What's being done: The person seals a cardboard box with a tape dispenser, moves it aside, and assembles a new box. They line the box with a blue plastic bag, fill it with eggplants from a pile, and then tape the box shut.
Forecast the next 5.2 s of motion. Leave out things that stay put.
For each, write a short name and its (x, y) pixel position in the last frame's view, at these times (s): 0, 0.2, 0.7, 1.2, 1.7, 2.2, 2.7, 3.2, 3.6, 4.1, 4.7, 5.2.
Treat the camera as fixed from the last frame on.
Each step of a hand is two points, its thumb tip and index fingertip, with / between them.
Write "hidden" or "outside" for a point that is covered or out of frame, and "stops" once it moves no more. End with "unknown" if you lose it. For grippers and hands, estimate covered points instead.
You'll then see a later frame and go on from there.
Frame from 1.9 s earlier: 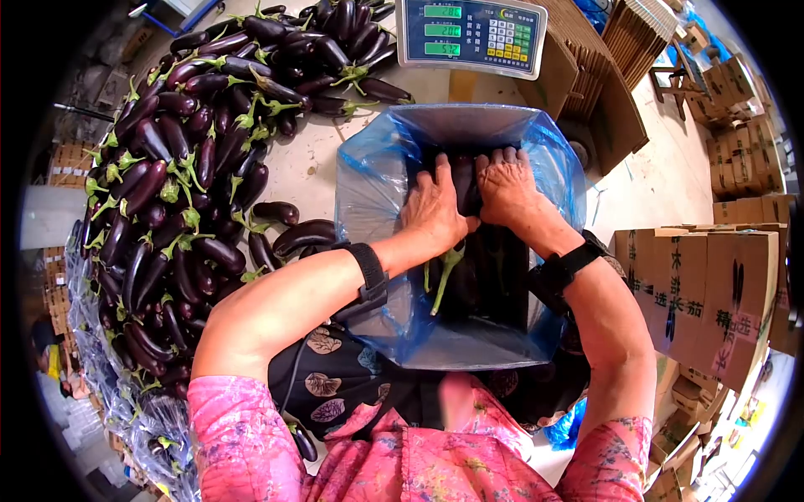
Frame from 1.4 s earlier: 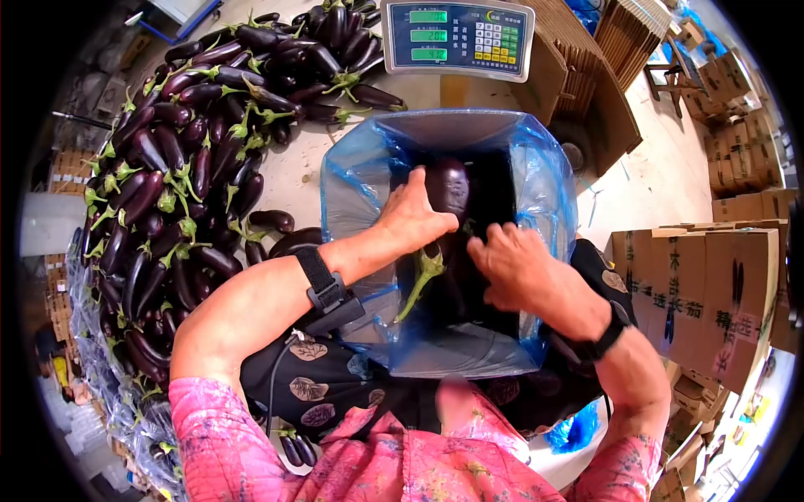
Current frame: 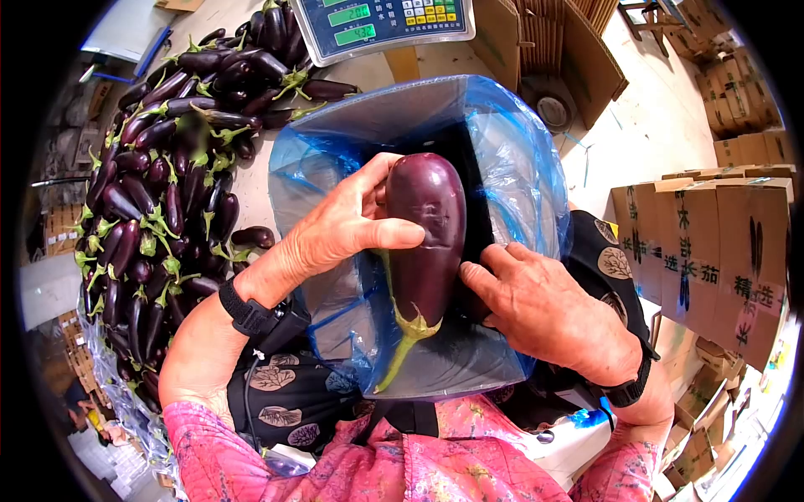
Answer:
plump purple eggplant: (425, 238) (427, 239) (429, 224) (177, 308) (364, 477) (361, 463) stops
long-stemmed purple eggplant: hidden hidden hidden hidden (218, 420) (218, 420) (218, 420) (218, 420) (218, 418) (143, 397) (393, 204) (404, 210)
left hand: (423, 238)/(426, 171) (435, 240)/(437, 177) (447, 222)/(449, 167) (170, 329)/(159, 287) (358, 489)/(346, 476) (291, 408)/(292, 399) (305, 410)/(303, 405) (224, 426)/(218, 436) (227, 417)/(216, 428) (134, 415)/(133, 394) (392, 188)/(350, 133) (402, 194)/(384, 166)
right hand: (495, 315)/(473, 272) (491, 303)/(470, 271) (484, 299)/(461, 269) (468, 298)/(437, 240) (444, 277)/(415, 221) (430, 224)/(408, 163) (467, 170)/(430, 146) (478, 186)/(440, 151) (466, 207)/(439, 173) (456, 203)/(426, 180) (471, 201)/(445, 184) (468, 202)/(443, 184)

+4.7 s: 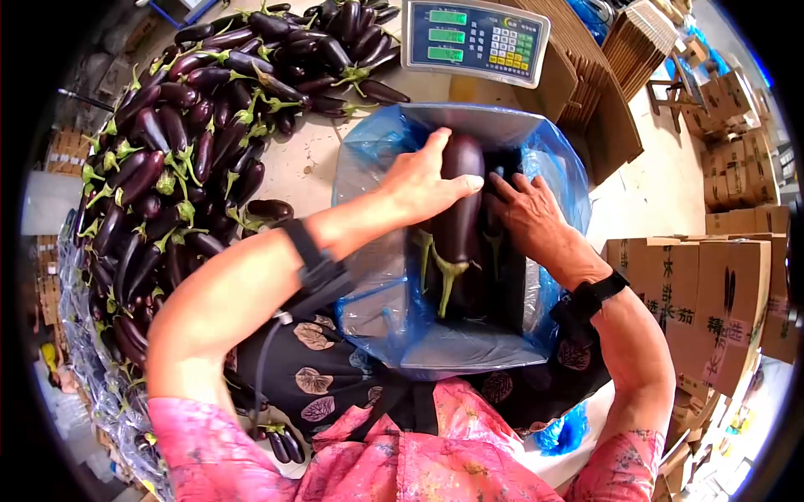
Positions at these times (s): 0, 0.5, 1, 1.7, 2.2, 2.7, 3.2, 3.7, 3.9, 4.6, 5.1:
long-stemmed purple eggplant: (459, 201) (457, 210) (488, 242) (493, 279) (505, 284) hidden hidden hidden hidden hidden hidden
long straight purple eggplant: (272, 332) (272, 332) (272, 332) (272, 332) (272, 332) (272, 332) (272, 332) (277, 322) (258, 328) (205, 339) (180, 309)
left hand: (473, 184)/(437, 132) (465, 195)/(451, 169) (483, 243)/(509, 224) (505, 253)/(474, 212) (511, 268)/(482, 207) (397, 177)/(401, 166) (228, 368)/(228, 364) (284, 341)/(266, 329) (272, 347)/(255, 338) (193, 353)/(205, 328) (159, 327)/(191, 308)
right hand: (512, 216)/(494, 198) (509, 217)/(492, 197) (504, 204)/(493, 192) (520, 200)/(500, 177) (512, 194)/(506, 170) (494, 212)/(480, 192) (481, 234)/(475, 211) (486, 247)/(479, 226) stops

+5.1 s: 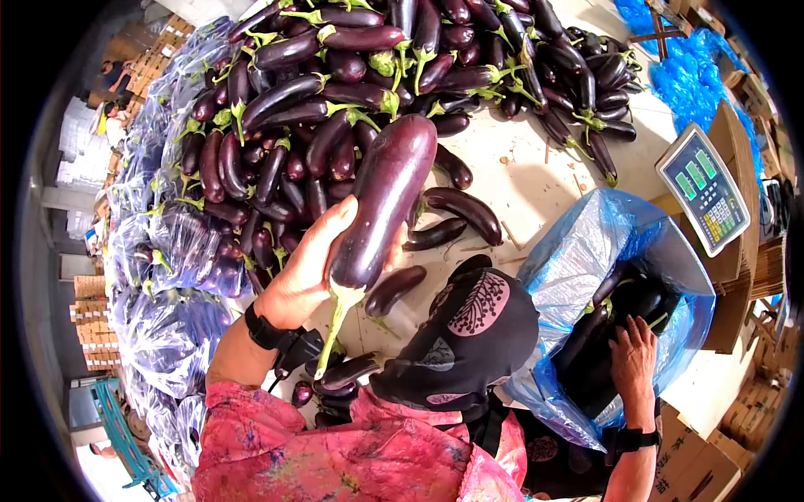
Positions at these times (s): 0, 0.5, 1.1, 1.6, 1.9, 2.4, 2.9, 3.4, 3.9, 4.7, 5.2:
long straight purple eggplant: (384, 201) (343, 242) (400, 174) (626, 309) (621, 302) stops
slightly curved purple eggplant: (394, 290) (394, 290) (394, 290) (394, 290) (394, 290) (394, 290) (400, 280) (395, 289) (372, 227) (402, 286) (417, 298)
left hand: (344, 198)/(396, 210) (317, 248)/(349, 232) (352, 158)/(429, 177) (635, 325)/(631, 269) (614, 338)/(612, 284) (526, 133)/(523, 119) (402, 284)/(391, 263) (399, 299)/(390, 276) (365, 226)/(372, 212) (398, 299)/(403, 270) (347, 249)/(325, 238)
right hand: (616, 343)/(622, 327) (615, 341)/(621, 326) (612, 344)/(622, 333) (614, 352)/(632, 327) (616, 352)/(636, 324) (600, 346)/(616, 310) (601, 345)/(608, 308) (600, 345)/(608, 308) (601, 350)/(609, 312) (598, 351)/(602, 323) (598, 341)/(601, 316)

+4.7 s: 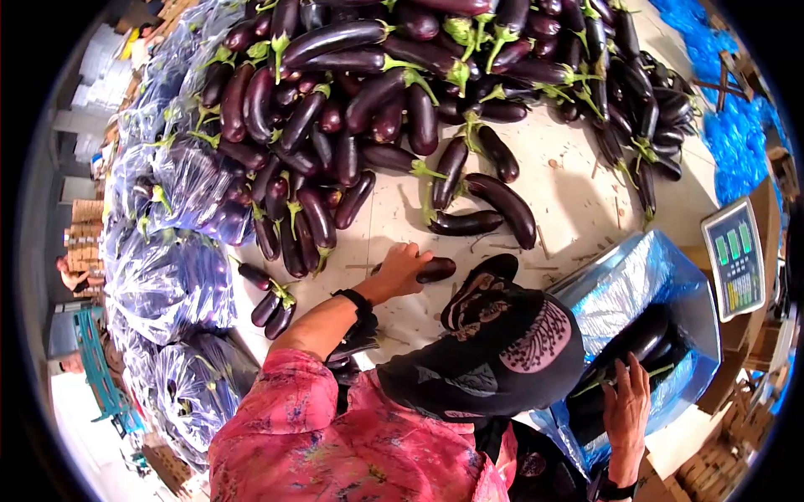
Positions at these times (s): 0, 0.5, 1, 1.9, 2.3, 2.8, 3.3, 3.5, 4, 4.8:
slightly curved purple eggplant: (422, 270) (434, 284) (434, 284) (434, 284) (434, 284) (434, 284) (434, 284) (434, 284) hidden hidden
dark purple eggplant: (354, 198) (364, 194) (398, 226) (311, 276) (282, 346) hidden hidden hidden hidden hidden
thick green-stemmed eggplant: (388, 157) (388, 157) (388, 157) (388, 157) (388, 157) (393, 159) (417, 218) (508, 205) (609, 369) (576, 368)
left hand: (417, 283)/(429, 254) (369, 217)/(347, 200) (382, 238)/(404, 232) (310, 281)/(313, 269) (279, 332)/(273, 324) (391, 165)/(403, 147) (432, 222)/(437, 186) (560, 224)/(564, 141) (645, 387)/(676, 335) (604, 391)/(634, 376)
right hand: (611, 387)/(622, 362) (613, 378)/(622, 355) (615, 380)/(624, 355) (615, 384)/(623, 358) (614, 384)/(623, 358) (614, 385)/(622, 358) (620, 387)/(631, 359) (621, 388)/(629, 365) (620, 393)/(627, 375) (641, 401)/(660, 381)

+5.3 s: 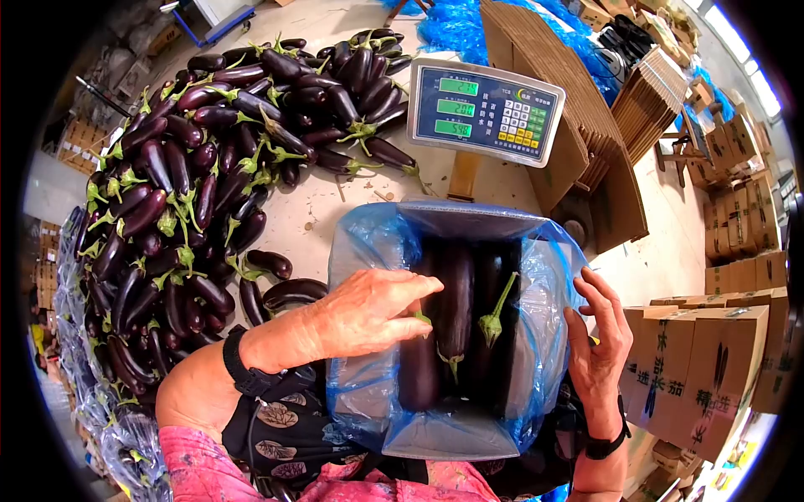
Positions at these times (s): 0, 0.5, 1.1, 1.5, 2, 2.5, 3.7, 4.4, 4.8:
blue plastic liner bag: (455, 329) (449, 331) (449, 318) (443, 342) (433, 340) (431, 351) (488, 360) (493, 335) (494, 337)
left hand: (422, 325)/(438, 283) (385, 234)/(387, 204) (380, 190)/(387, 188) (350, 351)/(360, 338) (354, 235)/(357, 225) (406, 469)/(420, 456) (443, 460)/(450, 431) (529, 321)/(556, 258) (483, 311)/(498, 296)
right hand: (570, 311)/(580, 280) (553, 283)/(564, 262) (547, 237)/(542, 232) (515, 400)/(512, 396) (533, 375)/(541, 355) (474, 426)/(473, 406) (516, 434)/(509, 409) (459, 418)/(455, 407) (515, 389)/(516, 371)

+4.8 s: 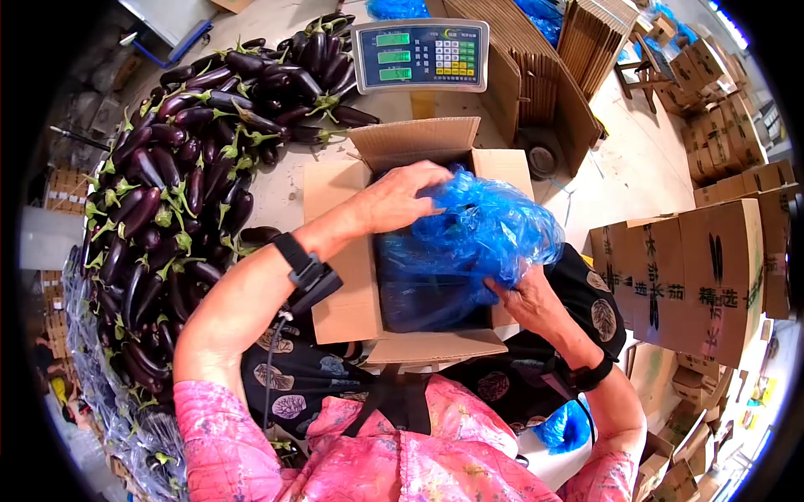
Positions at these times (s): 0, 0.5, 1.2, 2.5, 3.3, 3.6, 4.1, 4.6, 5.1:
blue plastic liner bag: (465, 245) (446, 252) (433, 234) (420, 245) (428, 244) (426, 257) (430, 245) stops
brown cardboard box: (427, 245) (427, 245) (427, 245) (427, 245) (429, 251) (429, 252) (429, 243) (430, 242) (402, 243)
left hand: (437, 206)/(449, 192) (438, 255)/(452, 239) (484, 274)/(486, 268) (437, 217)/(442, 211) (414, 164)/(420, 159) (415, 230)/(424, 192) (424, 264)/(428, 195) (419, 288)/(435, 211) (365, 195)/(371, 150)
right hand: (487, 281)/(484, 263) (496, 267)/(484, 246) (422, 258)/(411, 252) (459, 206)/(452, 191) (452, 239)/(453, 230) (441, 247)/(450, 236) (456, 313)/(459, 272) (494, 282)/(517, 245) (433, 334)/(432, 271)

